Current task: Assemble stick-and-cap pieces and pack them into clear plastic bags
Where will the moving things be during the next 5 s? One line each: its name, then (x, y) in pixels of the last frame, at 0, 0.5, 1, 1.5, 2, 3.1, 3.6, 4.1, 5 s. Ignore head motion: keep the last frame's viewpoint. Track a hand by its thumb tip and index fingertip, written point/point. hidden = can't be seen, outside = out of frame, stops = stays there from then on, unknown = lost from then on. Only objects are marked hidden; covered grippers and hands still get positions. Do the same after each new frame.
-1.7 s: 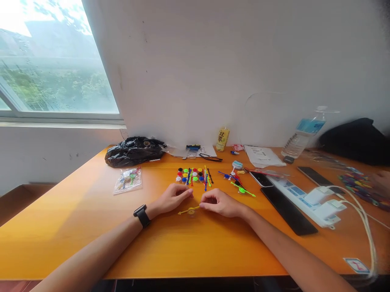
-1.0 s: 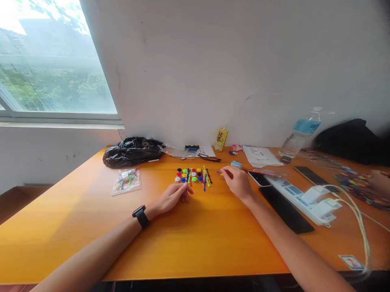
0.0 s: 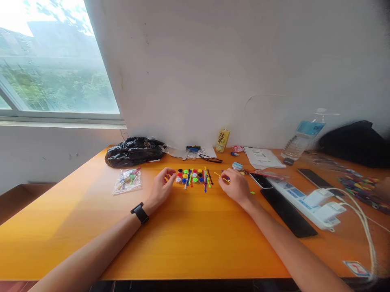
clear plastic bag: (177, 152) (177, 152) (177, 152) (177, 152) (177, 152) (178, 152) (172, 140) (128, 91) (177, 158)
left hand: (176, 174)/(176, 175) (182, 182)/(185, 182) (183, 186)/(186, 186) (183, 183)/(186, 180) (173, 164)/(173, 162) (172, 148)/(172, 148) (164, 127)/(163, 129) (94, 88)/(120, 122) (169, 143)/(163, 146)
right hand: (222, 177)/(223, 181) (206, 196)/(211, 201) (205, 200)/(206, 202) (205, 200)/(205, 202) (201, 201)/(202, 201) (203, 201)/(203, 201) (203, 202)/(204, 202) (203, 202)/(204, 201) (199, 198)/(197, 185)

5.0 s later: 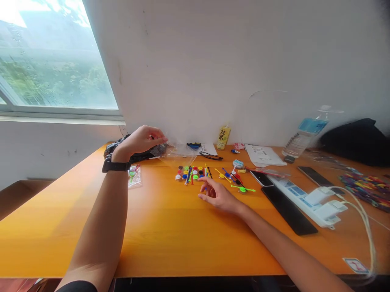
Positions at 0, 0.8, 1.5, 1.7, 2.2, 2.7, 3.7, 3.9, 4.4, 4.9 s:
clear plastic bag: (178, 156) (188, 155) (190, 159) (190, 160) (185, 162) (190, 151) (199, 147) (196, 150) (195, 153) (194, 159)
left hand: (169, 140)/(163, 143) (169, 129)/(172, 141) (198, 167)/(207, 160) (195, 163)/(200, 164) (190, 151)/(184, 155) (191, 137)/(190, 130) (197, 140)/(194, 137) (201, 153)/(199, 148) (202, 170)/(211, 161) (204, 189)/(200, 180)
right hand: (200, 196)/(198, 182) (204, 146)/(210, 145) (200, 148)/(203, 148) (201, 144)/(196, 142) (201, 142)/(195, 136) (203, 142)/(202, 130) (204, 156)/(185, 144) (200, 163)/(185, 147) (200, 170)/(186, 147) (194, 178)/(180, 150)

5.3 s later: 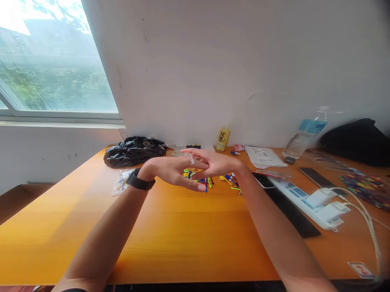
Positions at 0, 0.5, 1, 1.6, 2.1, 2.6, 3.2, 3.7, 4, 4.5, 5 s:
clear plastic bag: (193, 161) (194, 161) (192, 168) (189, 173) (190, 170) (190, 156) (190, 156) (188, 156) (188, 155) (193, 157) (194, 157)
yellow stick-and-cap piece: (222, 178) (222, 178) (222, 178) (222, 178) (222, 178) (222, 178) (222, 178) (221, 170) (213, 153) (202, 153) hidden
left hand: (206, 191)/(203, 183) (205, 158)/(203, 160) (195, 157)/(193, 162) (195, 163)/(191, 165) (195, 157)/(190, 159) (194, 173)/(203, 141) (187, 173)/(194, 154) (186, 174)/(192, 155) (186, 174)/(194, 153) (193, 174)/(197, 157) (195, 174)/(198, 160)
right hand: (194, 181)/(180, 154) (195, 171)/(186, 150) (197, 163)/(191, 140) (198, 165)/(196, 160) (203, 161)/(201, 161) (204, 151)/(197, 153) (222, 178)/(224, 171) (222, 175)/(225, 172) (215, 158)/(219, 159) (204, 155)/(205, 160) (221, 154)/(221, 156)

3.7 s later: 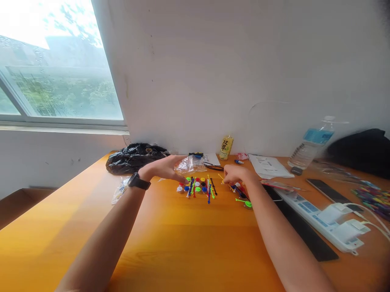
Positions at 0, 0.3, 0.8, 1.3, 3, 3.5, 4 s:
clear plastic bag: (190, 165) (191, 164) (195, 167) (197, 167) (196, 166) (196, 172) (194, 171)
yellow stick-and-cap piece: (225, 182) (217, 164) (207, 166) hidden hidden hidden hidden
blue stick-and-cap piece: (233, 188) (233, 188) (233, 188) (233, 188) (193, 174) (193, 179) (192, 179)
white stick-and-cap piece: (239, 185) (239, 185) (239, 185) (239, 185) (239, 185) (238, 185) (230, 174)
left hand: (188, 184)/(194, 164) (188, 184)/(196, 162) (196, 184)/(200, 166) (197, 185)/(201, 169) (195, 183)/(202, 169) (193, 187)/(198, 176) (192, 186)/(193, 177)
right hand: (225, 186)/(229, 182) (218, 168)/(222, 169) (207, 165)/(208, 170) (225, 164)/(225, 165) (223, 155)/(219, 154) (238, 190)/(242, 183) (238, 177)/(238, 175)

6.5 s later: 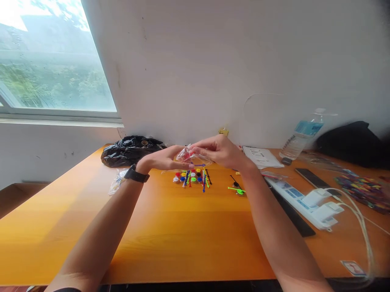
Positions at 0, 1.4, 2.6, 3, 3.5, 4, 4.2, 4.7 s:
clear plastic bag: (189, 157) (190, 155) (191, 154) (196, 153) (196, 154) (196, 149) (192, 149) (194, 153)
blue stick-and-cap piece: (191, 165) (193, 164) (192, 163) (196, 165) (197, 163) (193, 152) stops
black stick-and-cap piece: (236, 184) (194, 147) hidden hidden hidden hidden hidden hidden
green stick-and-cap piece: (240, 191) (240, 191) (228, 160) (198, 145) (193, 157) hidden hidden hidden
left hand: (192, 170)/(196, 163) (193, 167)/(197, 160) (189, 166)/(194, 159) (195, 166)/(198, 162) (197, 164)/(203, 154) unknown
right hand: (193, 150)/(190, 154) (201, 141)/(201, 141) (222, 156)/(220, 153) (207, 141)/(207, 140) (224, 141)/(226, 144) (193, 152)/(199, 153) (196, 146)/(200, 130) (201, 147)/(202, 151)

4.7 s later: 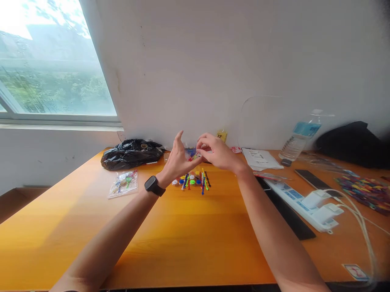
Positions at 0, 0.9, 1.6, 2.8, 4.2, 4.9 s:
clear plastic bag: (191, 156) (195, 155) (190, 190) (191, 203) (188, 212) (186, 214)
blue stick-and-cap piece: (190, 152) (189, 150) hidden (193, 205) (193, 210) (191, 211)
red stick-and-cap piece: hidden hidden (185, 199) (184, 205) (183, 216) (182, 217)
black stick-and-cap piece: hidden (198, 164) hidden (187, 212) (184, 226) (184, 227)
green stick-and-cap piece: hidden (198, 158) (192, 202) (193, 208) (191, 223) (190, 225)
left hand: (203, 158)/(184, 131) (196, 161)/(197, 145) (194, 212)/(194, 200) (191, 195)/(190, 200) (182, 190)/(183, 186) (183, 190)/(180, 192)
right hand: (198, 150)/(199, 153) (203, 144)/(205, 146) (199, 189)/(200, 189) (197, 217)/(188, 194) (199, 190)/(198, 188) (198, 193)/(198, 194)

